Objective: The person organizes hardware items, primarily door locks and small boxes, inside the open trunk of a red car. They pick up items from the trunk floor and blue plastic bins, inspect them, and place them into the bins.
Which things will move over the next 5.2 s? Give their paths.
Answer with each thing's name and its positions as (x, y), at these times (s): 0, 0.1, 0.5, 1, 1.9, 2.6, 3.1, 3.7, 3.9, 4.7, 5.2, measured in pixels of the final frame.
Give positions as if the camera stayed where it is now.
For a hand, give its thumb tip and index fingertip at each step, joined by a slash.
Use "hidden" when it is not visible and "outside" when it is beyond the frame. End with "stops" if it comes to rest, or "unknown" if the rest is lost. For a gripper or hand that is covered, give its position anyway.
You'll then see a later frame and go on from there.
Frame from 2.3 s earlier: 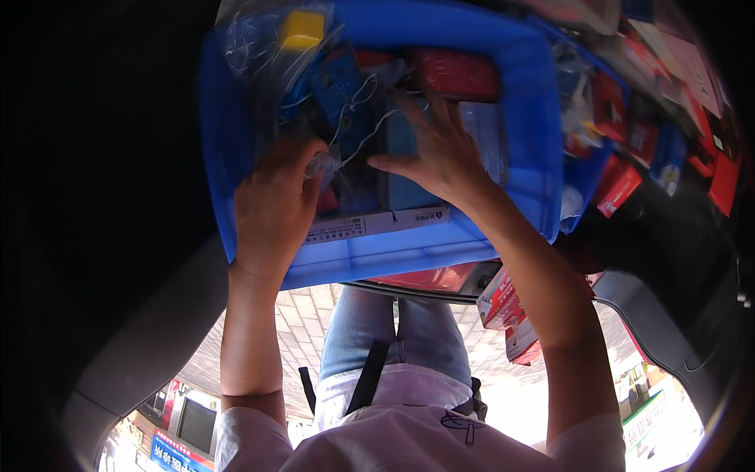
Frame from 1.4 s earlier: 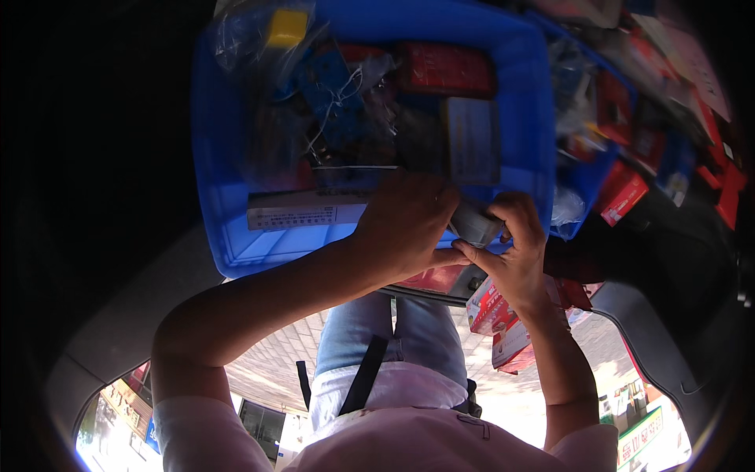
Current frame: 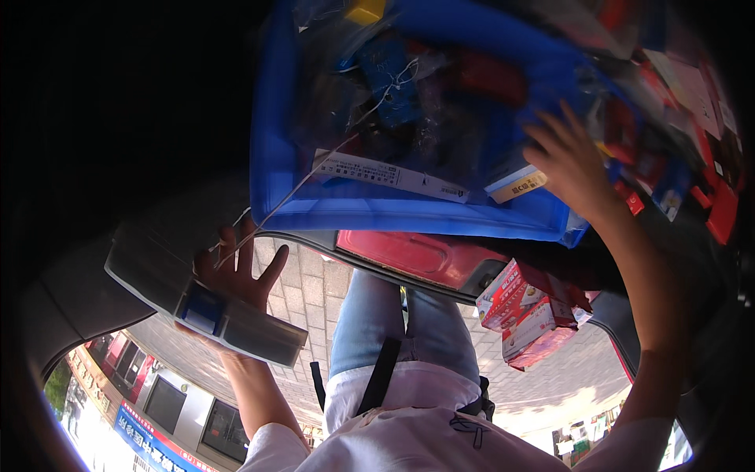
flat teal plastic case: (203, 307) (210, 318) (403, 225) (513, 243) (676, 211) (676, 191) (678, 183) stops
yellow and white tin box: (519, 175) (536, 183) (531, 290) (550, 324) (690, 229) (693, 202) (690, 194) stops
red-brown bottle with wrapped nozzle: (486, 78) (486, 78) (486, 78) (486, 78) (486, 78) (486, 78) (469, 70) (517, 100) (599, 149) (636, 194) (592, 175)
clear plastic bag with yellow block: (352, 17) (352, 17) (352, 17) (352, 17) (352, 17) (352, 17) outside outside (348, 63) (357, 77) (361, 75)
left hand: (189, 286)/(206, 258) (190, 318)/(214, 270) (462, 298)/(416, 250) (511, 313)/(494, 263) (370, 142)/(319, 76) (342, 148)/(308, 93) outside outside (318, 55)/(348, 36) (370, 122)/(364, 112) (372, 113)/(376, 100)
right hand: (543, 168)/(534, 152) (561, 203)/(572, 176) (538, 338)/(594, 305) (568, 362)/(597, 283) (696, 230)/(687, 225) (697, 207)/(701, 204) (478, 95)/(473, 43) (535, 105)/(525, 84) (633, 158)/(621, 129) (640, 203)/(645, 200) (592, 195)/(601, 179)

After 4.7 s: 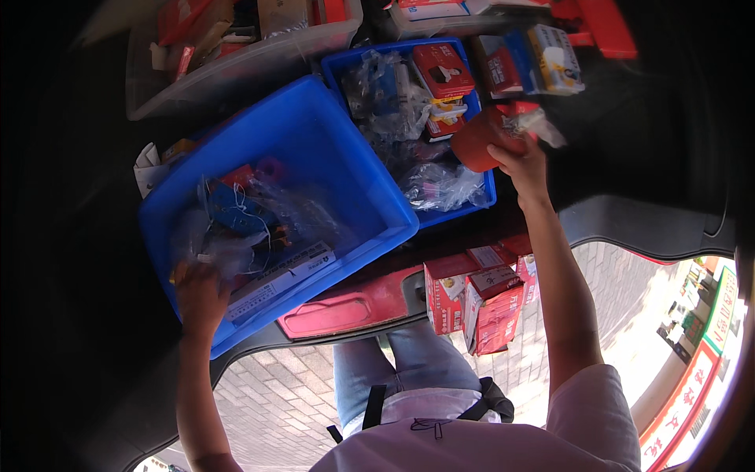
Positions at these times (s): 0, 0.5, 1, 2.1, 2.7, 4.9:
red-brown bottle with wrapped nozzle: (490, 137) (435, 162) (465, 172) (472, 189) stops
clear plastic bag with yellow block: (212, 248) (213, 244) (213, 245) (193, 259) (160, 346) (145, 387)
blue lock body with white strings: (238, 210) (238, 210) (238, 210) (237, 217) (340, 174) hidden
left hand: (224, 282)/(218, 278) (223, 275)/(221, 265) (224, 277)/(221, 263) (163, 290)/(154, 278) (142, 364)/(139, 351) (134, 422)/(118, 404)
right hand: (490, 146)/(501, 134) (451, 177)/(445, 158) (481, 179)/(480, 166) (242, 255)/(242, 207) (324, 216)/(331, 180) unknown

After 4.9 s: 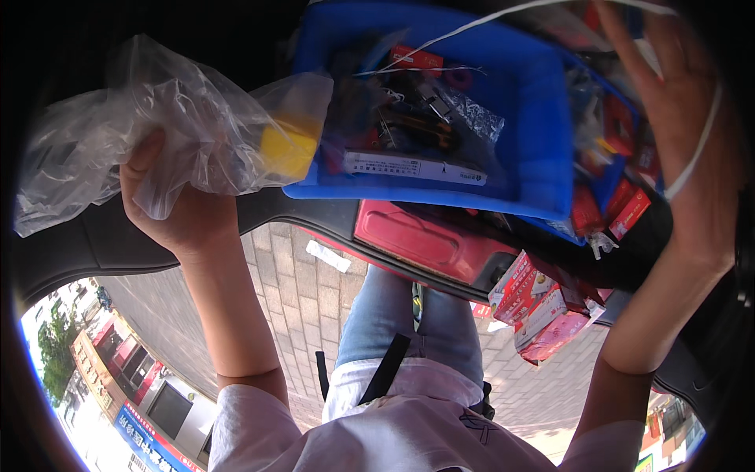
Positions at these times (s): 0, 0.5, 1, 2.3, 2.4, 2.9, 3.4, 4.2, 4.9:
red-brown bottle with wrapped nozzle: (586, 212) (586, 212) (586, 212) (586, 212) (586, 212) (599, 191) hidden hidden hidden
clear plastic bag with yellow block: (195, 136) (285, 31) (484, 71) (522, 55) (527, 84) (531, 132) stops
large clear bag of brass parts: (558, 189) (558, 189) (558, 189) (558, 189) (558, 189) (558, 189) (580, 207) (651, 264) (593, 239)
left hand: (142, 158)/(148, 104) (193, 23)/outside (479, 42)/(488, 37) (573, 64)/(564, 49) (573, 110)/(581, 91) (582, 226)/(590, 210) (574, 231)/(577, 227) (632, 314)/(640, 307) (567, 291)/(557, 287)

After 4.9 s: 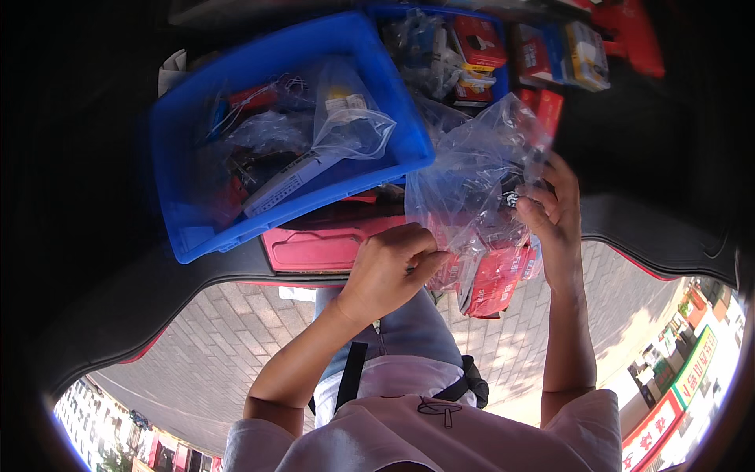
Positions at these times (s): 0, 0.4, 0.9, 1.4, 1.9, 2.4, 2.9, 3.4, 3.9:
large clear bag of brass parts: (478, 183) (466, 227) (456, 224) (466, 212) (471, 193) (466, 184) (484, 158) (503, 172) (511, 156)
small clear plastic packet: hidden (185, 161) (193, 163) (474, 245) hidden hidden hidden hidden hidden
brass lock body in plastic wrap: hidden hidden hidden hidden hidden (248, 159) (265, 107) (425, 48) hidden
left hand: (440, 257)/(423, 258) (215, 187)/(199, 170) (184, 143)/(182, 117) (505, 206)/(508, 206) (246, 144)/(257, 137) (209, 173)/(220, 147) (254, 102)/(257, 84) (435, 41)/(426, 32) (488, 90)/(489, 74)
right hand: (518, 201)/(546, 158) (557, 224)/(571, 195) (521, 219)/(545, 189) (531, 237)/(546, 196) (550, 235)/(564, 199) (545, 221)/(554, 187) (539, 189)/(536, 175) (596, 231)/(590, 222) (597, 207)/(593, 198)

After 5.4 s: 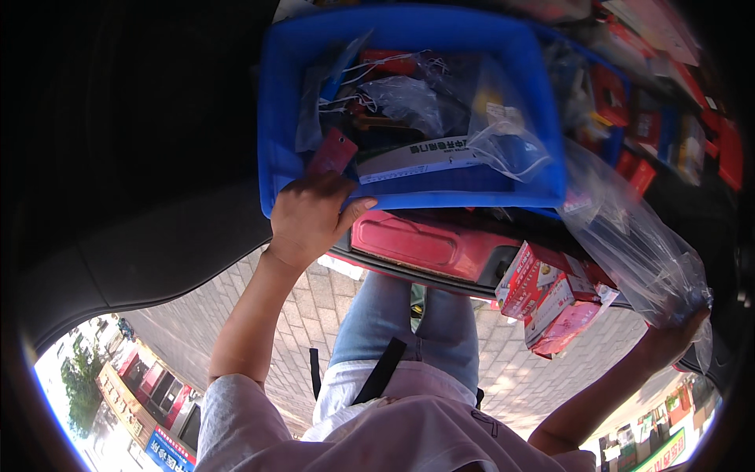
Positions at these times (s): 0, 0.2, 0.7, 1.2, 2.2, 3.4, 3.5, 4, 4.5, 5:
large blue plastic bin: (410, 112) (420, 110) (423, 101) (431, 108) stops
red-brown bottle with wrapped nozzle: (595, 173) (595, 173) (595, 173) (595, 173) (595, 173) (603, 159) (602, 162) (606, 150) stops
large clear bag of brass parts: (631, 236) (648, 249) (670, 240) (672, 256) (564, 209) (573, 214) (576, 215) (586, 216) (588, 227) (594, 225)
left hand: (371, 203)/(350, 193) (381, 192)/(356, 187) (385, 174)/(371, 147) (661, 260)/(690, 224) (594, 218)/(589, 206) (584, 247)/(590, 242) (591, 255)/(596, 248) (624, 255)/(626, 247) (560, 178)/(545, 155) (571, 195)/(541, 168)
right hand: (700, 304)/(702, 298) (709, 322)/(726, 329) unknown

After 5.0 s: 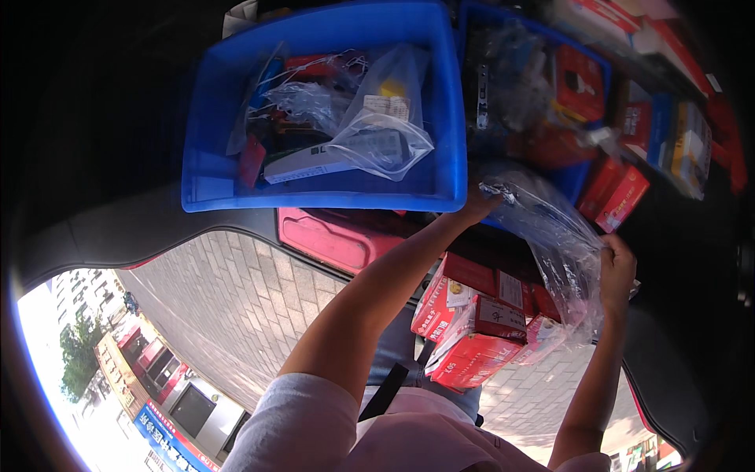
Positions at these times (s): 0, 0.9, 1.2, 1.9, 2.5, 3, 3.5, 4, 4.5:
large blue plastic bin: (328, 116) (309, 133) (230, 137) outside (315, 58) (260, 174) (247, 201) (257, 201) (262, 200)
large clear bag of brass parts: (549, 236) (572, 242) stops
left hand: (507, 198)/(478, 167) (132, 125)/(172, 118) unknown
right hand: (606, 249)/(600, 241) (453, 159)/(474, 132) (453, 211)/(447, 196) (486, 210)/(473, 204) (490, 202)/(484, 196) (460, 269)/(471, 257) (479, 300)/(487, 289) (475, 294)/(479, 282) (453, 289)/(462, 277)

